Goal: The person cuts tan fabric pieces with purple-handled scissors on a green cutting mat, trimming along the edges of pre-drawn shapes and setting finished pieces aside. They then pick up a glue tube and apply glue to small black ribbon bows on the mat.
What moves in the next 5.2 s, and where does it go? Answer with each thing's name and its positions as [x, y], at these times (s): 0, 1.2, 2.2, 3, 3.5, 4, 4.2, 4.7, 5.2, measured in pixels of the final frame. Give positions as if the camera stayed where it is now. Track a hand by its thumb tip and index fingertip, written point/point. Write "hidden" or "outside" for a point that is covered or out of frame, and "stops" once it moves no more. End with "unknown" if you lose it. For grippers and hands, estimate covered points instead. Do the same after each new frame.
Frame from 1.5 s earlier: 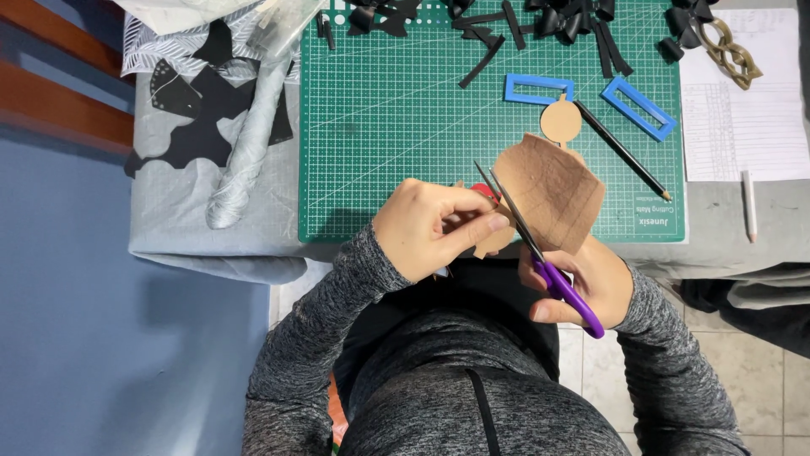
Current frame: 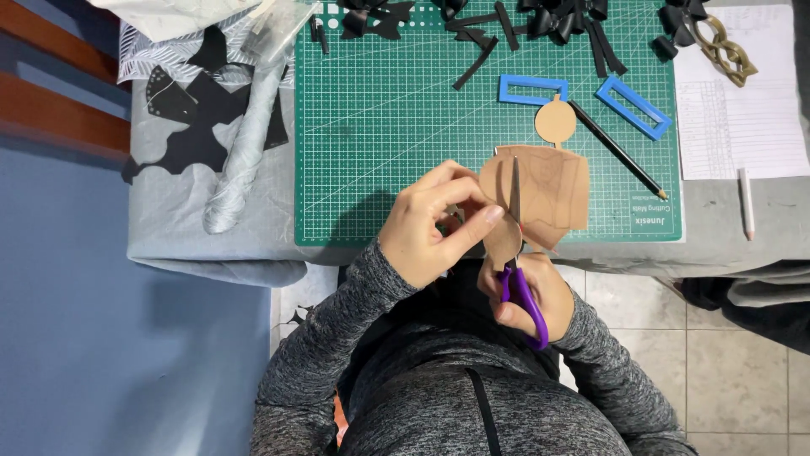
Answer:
purple-handled scissors: [515, 263] [515, 264] [511, 261] [502, 244] [502, 246] [503, 249] [505, 250] [511, 237] [521, 255]
tan double-circle fabric cutout: [501, 213] [503, 216] [503, 210] [500, 207] [500, 209] [498, 219] [496, 222] [497, 235] [495, 235]
left hand: [494, 211]/[489, 215] [495, 216]/[496, 224] [500, 187]/[494, 195] [489, 196]/[491, 203] [487, 192]/[486, 207] [488, 194]/[490, 205] [486, 193]/[487, 210] [489, 204]/[478, 226] [494, 204]/[469, 230]
right hand: [489, 317]/[503, 304] [481, 308]/[497, 298] [480, 307]/[493, 294] [482, 296]/[476, 285] [484, 297]/[481, 289] [486, 302]/[498, 284] [485, 300]/[494, 290] [493, 309]/[493, 297] [496, 305]/[514, 306]

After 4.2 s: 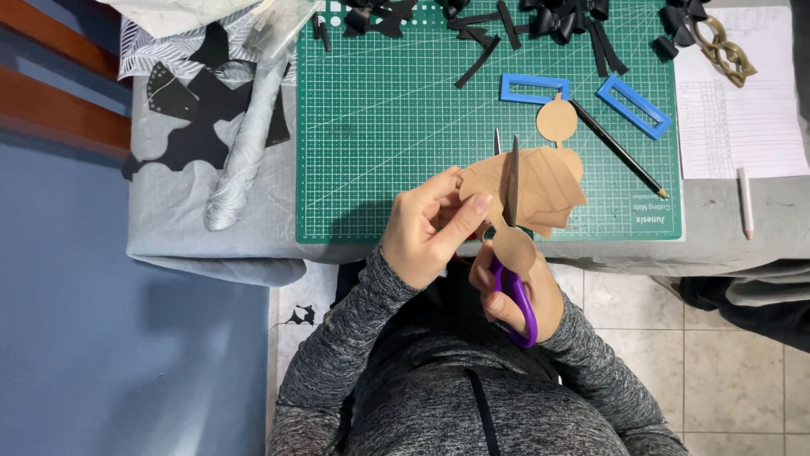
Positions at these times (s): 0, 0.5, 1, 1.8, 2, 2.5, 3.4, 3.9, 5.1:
purple-handled scissors: [505, 248] [511, 236] [521, 254] [523, 254] [524, 254] [526, 254] [531, 253] [536, 256] [510, 250]
tan double-circle fabric cutout: [496, 220] [497, 233] [495, 233] [493, 234] [490, 235] [489, 231] [478, 239] [475, 244] [494, 247]
left hand: [487, 191]/[487, 209] [490, 203]/[479, 225] [495, 203]/[470, 228] [492, 201]/[485, 220] [490, 202]/[485, 222] [492, 196]/[494, 213] [489, 205]/[485, 225] [488, 208]/[486, 225] [487, 199]/[491, 214]
right hand: [485, 298]/[494, 289] [493, 307]/[493, 296] [497, 304]/[514, 305] [500, 316]/[503, 296] [502, 312]/[513, 297] [509, 311]/[526, 299] [513, 320]/[534, 294] [517, 320]/[539, 294] [481, 305]/[485, 288]

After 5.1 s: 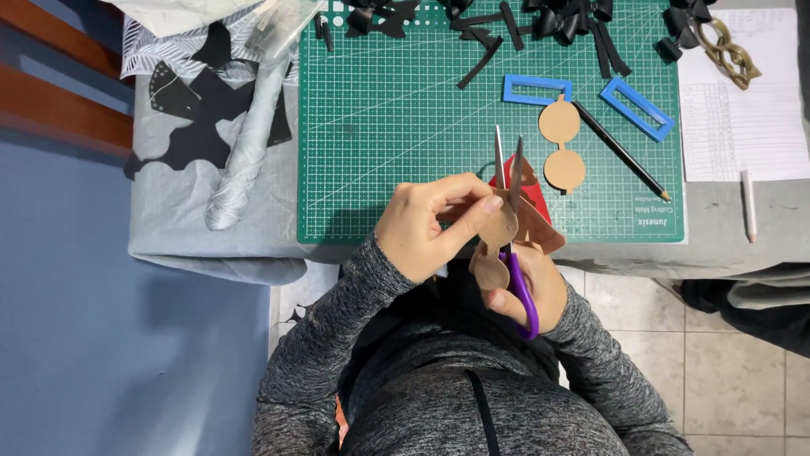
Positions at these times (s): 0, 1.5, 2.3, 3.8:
purple-handled scissors: [510, 251] [527, 238] [520, 216] [607, 161]
tan double-circle fabric cutout: [494, 248] [444, 217] [429, 205] [560, 155]
red-backed fabric offcut: hidden hidden [477, 108] [483, 146]
left hand: [487, 199]/[492, 215] [466, 179]/[465, 180] [454, 177]/[459, 180] [441, 196]/[465, 142]
right hand: [481, 306]/[485, 289] [510, 296]/[533, 277] [508, 269]/[545, 260] [551, 184]/[564, 169]

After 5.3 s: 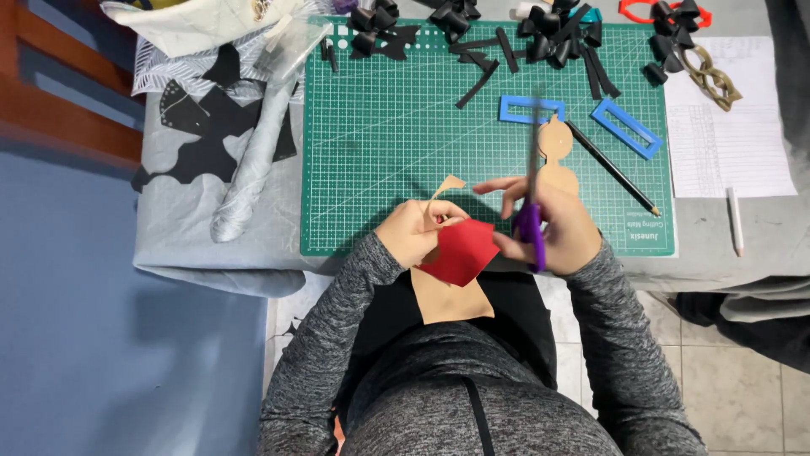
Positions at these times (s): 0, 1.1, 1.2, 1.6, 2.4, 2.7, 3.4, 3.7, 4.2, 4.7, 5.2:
purple-handled scissors: [532, 203] [577, 172] [579, 175] [600, 198] [495, 268] [496, 267] [497, 263] [489, 262] [500, 292] [490, 295] [468, 291]
large tan fabric remnant: [448, 291] [456, 205] [455, 209] [442, 205] [426, 203] [424, 202] [427, 204] [414, 203] [372, 173] [375, 174] [375, 194]
left hand: [462, 229]/[470, 226] [503, 327]/[513, 316] [515, 301]/[516, 275] [477, 215]/[484, 206] [472, 212]/[470, 203] [470, 210]/[471, 204] [474, 216]/[473, 206] [456, 222]/[457, 216] [373, 203]/[349, 225] [355, 173]/[309, 132] [355, 193]/[348, 175]
right hand: [488, 231]/[510, 218] [520, 191]/[544, 183] [526, 195]/[549, 187] [545, 217]/[567, 205] [472, 312]/[485, 298] [475, 311]/[488, 300] [474, 301]/[489, 300] [476, 292]/[485, 300] [487, 336]/[501, 329] [477, 340]/[491, 332] [468, 333]/[471, 328]

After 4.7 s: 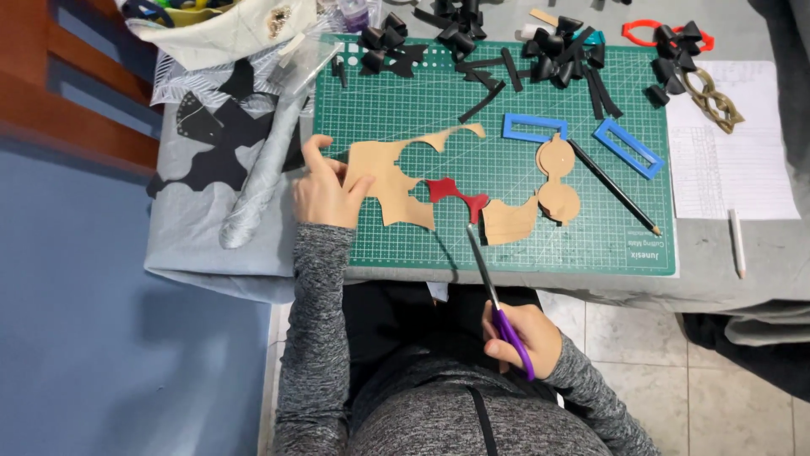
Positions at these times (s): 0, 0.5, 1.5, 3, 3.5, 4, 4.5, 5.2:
purple-handled scissors: [496, 305] [475, 300] [467, 275] [548, 299] [592, 288] [550, 249] [552, 235] [500, 285]
large tan fabric remnant: [386, 181] [385, 202] [409, 259] [235, 136] [252, 134] stops
small tan fabric piece with drawn outlines: [509, 220] [509, 220] [509, 220] [509, 220] [523, 227] [508, 224] [494, 231] [482, 211]
left hand: [365, 180]/[323, 139] [366, 200]/[360, 182] [398, 246]/[394, 225] [231, 165]/[163, 142] [508, 240]/[502, 187] [501, 225]/[492, 235] [498, 240]/[485, 242] [495, 228]/[486, 244]
right hand: [482, 350]/[496, 342] [474, 342]/[477, 337] [460, 315]/[458, 310] [513, 322]/[518, 305] [546, 308]/[555, 295] [510, 266]/[514, 257] [506, 253]/[512, 249] [468, 332]/[478, 312]

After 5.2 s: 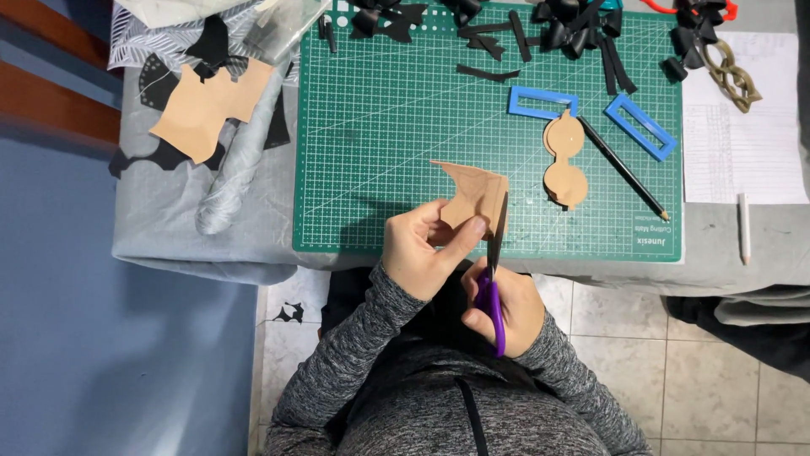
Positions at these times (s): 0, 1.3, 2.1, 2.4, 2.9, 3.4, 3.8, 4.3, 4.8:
small tan fabric piece with drawn outlines: [476, 198] [479, 200] [477, 200] [479, 200] [474, 205] [482, 211] [481, 212] [484, 220] [468, 220]
left hand: [489, 216]/[478, 233] [497, 220]/[479, 237] [493, 214]/[467, 237] [495, 213]/[467, 238] [495, 200]/[458, 229] [500, 207]/[464, 237] [495, 208]/[463, 236] [500, 216]/[469, 244] [486, 216]/[456, 236]
right hand: [457, 324]/[467, 300] [461, 319]/[479, 309] [458, 321]/[478, 303] [459, 318]/[480, 306] [458, 316]/[477, 310] [462, 314]/[480, 302] [462, 308]/[480, 305] [467, 303]/[483, 300] [469, 301]/[481, 308]

